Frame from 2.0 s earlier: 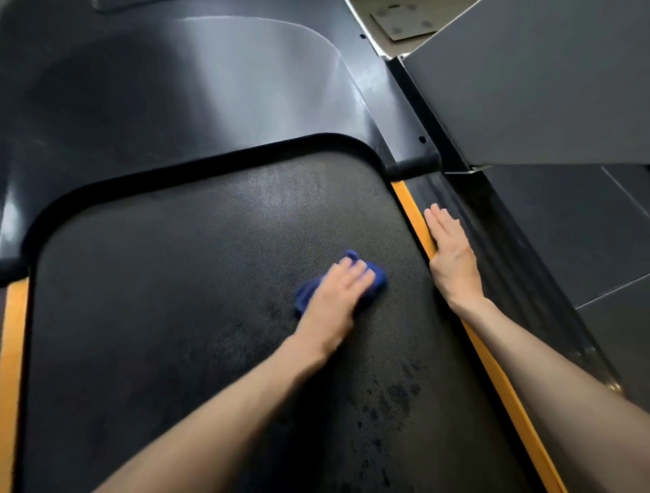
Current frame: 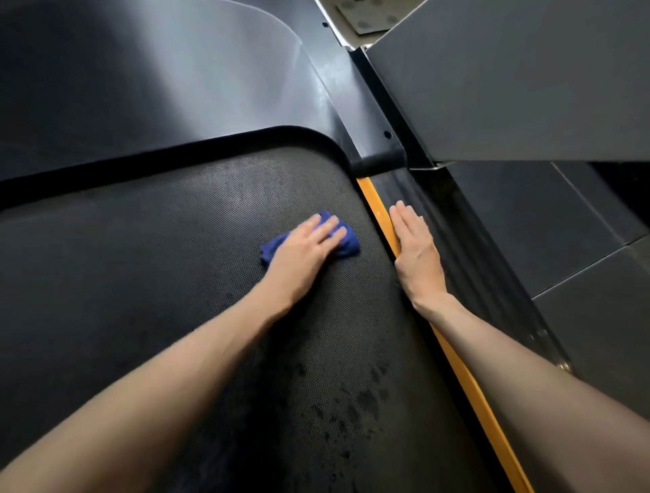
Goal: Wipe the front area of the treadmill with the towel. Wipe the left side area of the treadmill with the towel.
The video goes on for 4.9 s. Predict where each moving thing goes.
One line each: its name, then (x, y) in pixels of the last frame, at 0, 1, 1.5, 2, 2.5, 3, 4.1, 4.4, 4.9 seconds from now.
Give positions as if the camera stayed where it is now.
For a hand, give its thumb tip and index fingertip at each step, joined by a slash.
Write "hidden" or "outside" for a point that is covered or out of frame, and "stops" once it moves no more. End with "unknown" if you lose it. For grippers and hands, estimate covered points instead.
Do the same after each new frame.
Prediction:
blue towel: (311, 240) (339, 266) (325, 260) (281, 233) (295, 225) (282, 174) (96, 188) (62, 200) outside
left hand: (328, 248)/(341, 225) (338, 277)/(356, 265) (343, 282)/(350, 266) (286, 245)/(304, 217) (196, 250)/(209, 226) (39, 300)/(63, 277) outside outside outside
right hand: (407, 239)/(400, 202) (405, 242)/(399, 203) (403, 238)/(398, 204) (402, 237)/(398, 204) (233, 236)/(272, 210) (267, 180)/(280, 163) (87, 210)/(88, 198) (74, 213)/(65, 199) outside

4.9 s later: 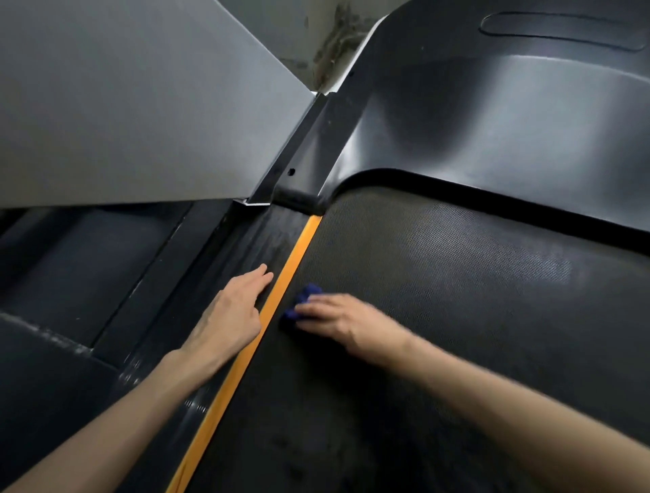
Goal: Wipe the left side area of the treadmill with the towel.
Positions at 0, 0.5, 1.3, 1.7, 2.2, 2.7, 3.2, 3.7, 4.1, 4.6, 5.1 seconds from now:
blue towel: (309, 305) (324, 289) (331, 306) (347, 303) (314, 336) (335, 350) (340, 356) (365, 360) (377, 329) (320, 349) (329, 273)
left hand: (248, 302)/(269, 264) (247, 323)/(268, 267) (251, 329)/(268, 269) (253, 330)/(266, 270) (251, 331)/(267, 270) (251, 335)/(265, 270) (251, 332)/(265, 270) (252, 332)/(264, 269) (251, 334)/(265, 268) stops
right hand: (316, 327)/(301, 321) (314, 309)/(299, 303) (315, 336)/(308, 300) (339, 320)/(336, 312) (297, 356)/(290, 342) (330, 372)/(316, 361) (324, 378)/(313, 360) (350, 369)/(336, 348) (366, 334)/(358, 313) (306, 358)/(290, 345) (320, 288)/(307, 285)

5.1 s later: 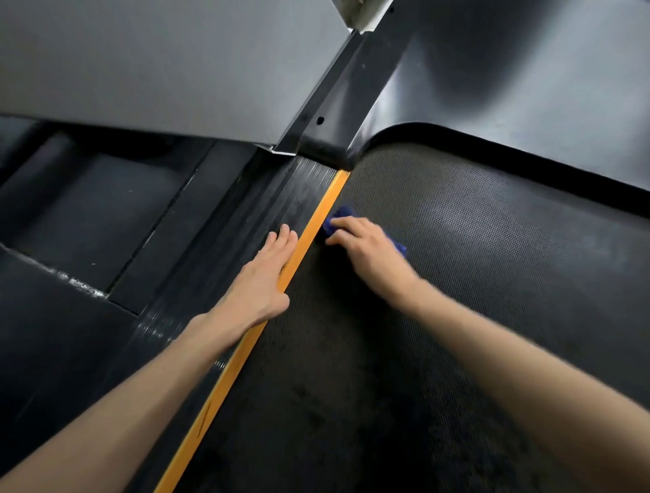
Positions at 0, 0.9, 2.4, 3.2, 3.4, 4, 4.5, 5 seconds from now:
blue towel: (355, 232) (346, 288) (416, 267) (355, 308) (350, 321) (433, 227) (382, 240) (374, 251)
left hand: (270, 289)/(292, 222) (263, 287)/(288, 229) (259, 319)/(270, 261) (259, 318)/(269, 257) (258, 317)/(270, 258) (258, 322)/(269, 263) (252, 308)/(269, 258) (250, 313)/(269, 259)
right hand: (345, 247)/(331, 243) (337, 308)/(313, 304) (381, 284)/(391, 247) (329, 338)/(319, 306) (331, 354)/(315, 329) (409, 222)/(406, 210) (366, 242)/(359, 224) (353, 266)/(341, 251)

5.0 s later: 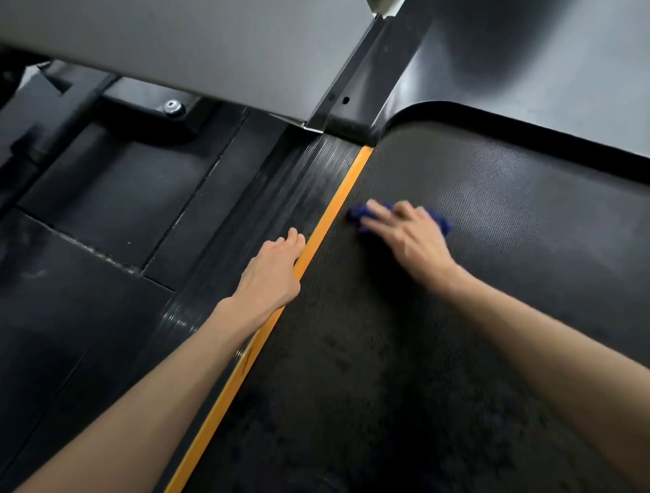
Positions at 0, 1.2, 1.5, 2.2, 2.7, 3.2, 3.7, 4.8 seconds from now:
blue towel: (396, 219) (557, 313) (503, 336) outside (480, 328) (467, 325) (538, 330) (504, 321)
left hand: (284, 272)/(300, 225) (372, 281)/(384, 229) (386, 282)/(401, 231) (409, 280)/(428, 230) (418, 269)/(444, 234) (447, 297)/(447, 280) (443, 274)/(457, 259) (434, 264)/(451, 249)
right hand: (376, 232)/(365, 220) (545, 304)/(546, 281) (495, 355)/(473, 322) (644, 312)/(638, 291) (456, 343)/(449, 310) (479, 308)/(498, 312) (494, 310)/(511, 284) (462, 341)/(485, 286)

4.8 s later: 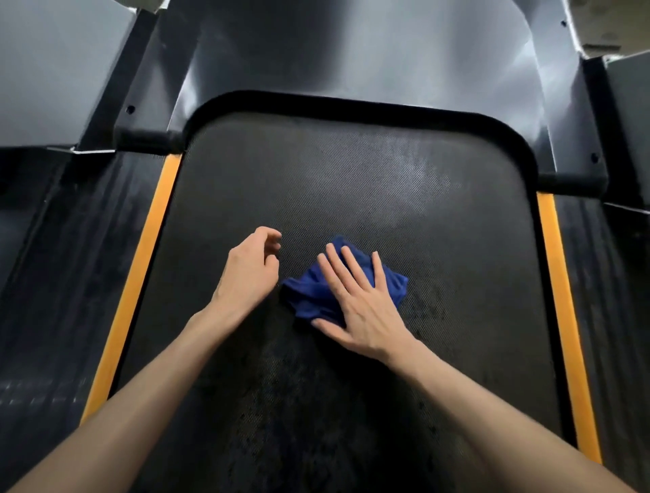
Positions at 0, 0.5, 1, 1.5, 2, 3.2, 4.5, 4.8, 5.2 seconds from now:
blue towel: (342, 285) (341, 290) (299, 317) (335, 285) (424, 297) (446, 334) (477, 260) (485, 262) (471, 259)
left hand: (265, 254)/(279, 234) (257, 244)/(270, 224) (240, 242)/(253, 221) (233, 267)/(249, 244) (282, 257)/(297, 235) (331, 270)/(345, 252) (518, 268)/(498, 235) (508, 268)/(488, 218) (487, 266)/(494, 244)
right hand: (314, 316)/(317, 259) (321, 318)/(301, 293) (275, 340)/(261, 307) (305, 296)/(304, 265) (401, 294)/(413, 268) (441, 349)/(429, 313) (599, 290)/(610, 255) (586, 312)/(603, 281) (584, 315)/(600, 280)

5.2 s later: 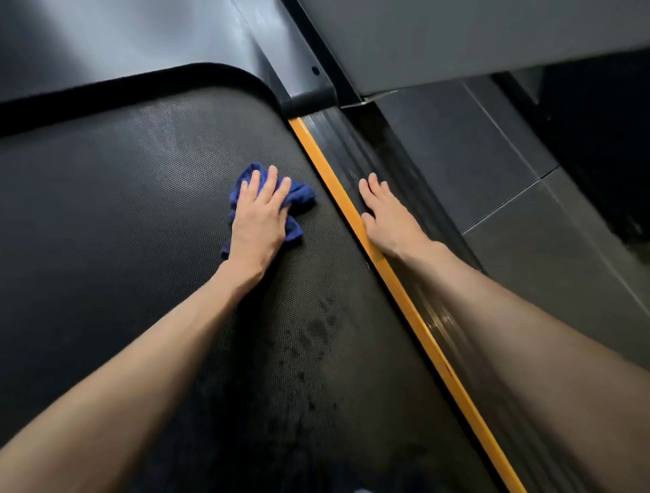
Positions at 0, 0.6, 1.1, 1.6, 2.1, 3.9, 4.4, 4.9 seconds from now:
blue towel: (268, 208) (222, 179) (275, 213) (318, 283) (259, 272) (283, 267) (289, 287) (296, 305)
left hand: (281, 208)/(281, 185) (229, 166)/(228, 148) (296, 210)/(290, 194) (333, 290)/(339, 272) (272, 269)/(265, 252) (312, 283)/(307, 246) unknown

